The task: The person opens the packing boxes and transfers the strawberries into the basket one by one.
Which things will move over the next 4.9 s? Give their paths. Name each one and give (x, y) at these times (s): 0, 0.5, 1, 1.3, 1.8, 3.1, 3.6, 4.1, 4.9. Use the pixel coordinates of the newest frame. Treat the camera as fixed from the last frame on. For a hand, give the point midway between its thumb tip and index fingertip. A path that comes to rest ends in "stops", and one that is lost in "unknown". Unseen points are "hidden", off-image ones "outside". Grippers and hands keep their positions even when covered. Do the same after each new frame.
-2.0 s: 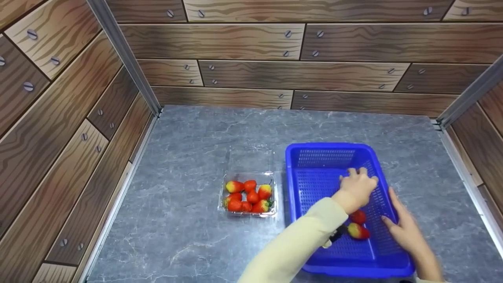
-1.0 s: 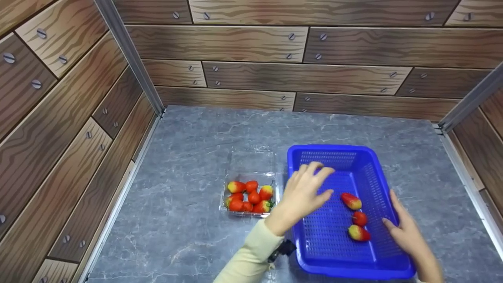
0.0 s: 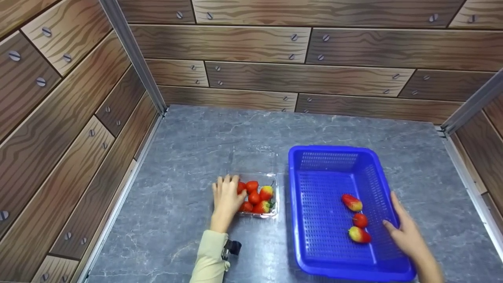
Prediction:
red strawberry with yellow top: (240, 186) hidden hidden hidden (246, 189) (287, 176) hidden hidden hidden
left hand: (250, 187) (258, 196) (261, 199) (258, 194) (256, 194) (296, 180) (324, 189) (339, 193) (350, 197)

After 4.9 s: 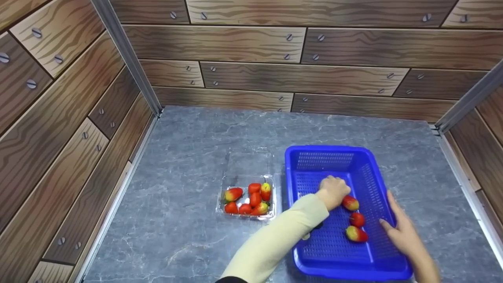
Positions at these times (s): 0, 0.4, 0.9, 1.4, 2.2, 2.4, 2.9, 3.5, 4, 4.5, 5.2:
left hand: (346, 196) (345, 199) (343, 197) (351, 195) (351, 196) (347, 197) (322, 187) (279, 191) (270, 195) (268, 197) (266, 196)

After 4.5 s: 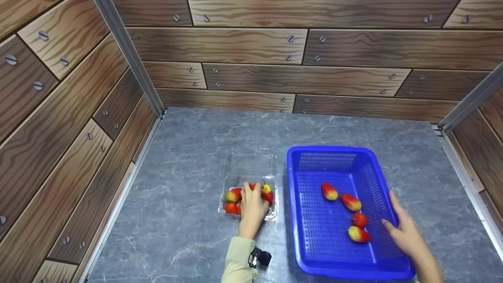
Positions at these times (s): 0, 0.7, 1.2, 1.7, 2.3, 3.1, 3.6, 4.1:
small red strawberry: (253, 187) (255, 188) (256, 188) (258, 181) (289, 172) hidden hidden hidden
left hand: (270, 198) (268, 197) (266, 192) (269, 186) (303, 182) (349, 210) (349, 212) (347, 214)

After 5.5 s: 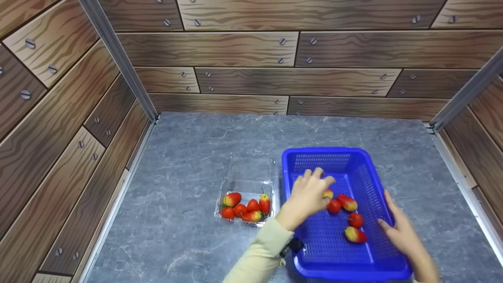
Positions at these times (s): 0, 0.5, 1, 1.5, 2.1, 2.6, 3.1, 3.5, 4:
red strawberry with yellow top: (265, 204) (265, 204) (265, 204) (265, 204) (267, 204) (266, 199) (262, 192) (263, 188) (291, 188)
left hand: (335, 191) (300, 183) (276, 190) (274, 203) (275, 204) (274, 200) (274, 193) (272, 188) (302, 188)

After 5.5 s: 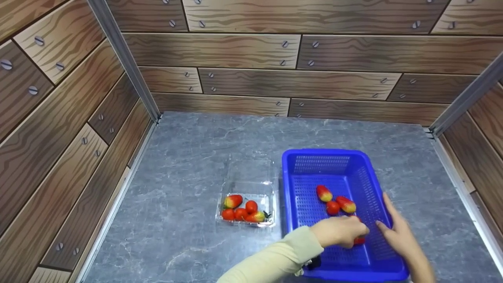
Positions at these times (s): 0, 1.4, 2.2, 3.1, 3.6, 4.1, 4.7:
small red strawberry: (251, 207) (251, 207) (251, 207) (257, 206) (259, 205) (258, 201) (270, 190)
left hand: (359, 242) (358, 235) (341, 206) (265, 205) (266, 210) (267, 203) (280, 194)

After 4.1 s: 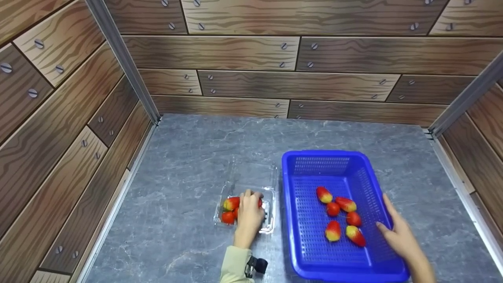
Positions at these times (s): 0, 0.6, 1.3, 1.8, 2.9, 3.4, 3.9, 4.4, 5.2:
small red strawberry: (259, 203) (270, 191) (323, 217) (329, 242) hidden hidden (311, 245) stops
left hand: (267, 205) (280, 195) (331, 220) (334, 246) (321, 248) (326, 240) (322, 227) (287, 207) (268, 215)

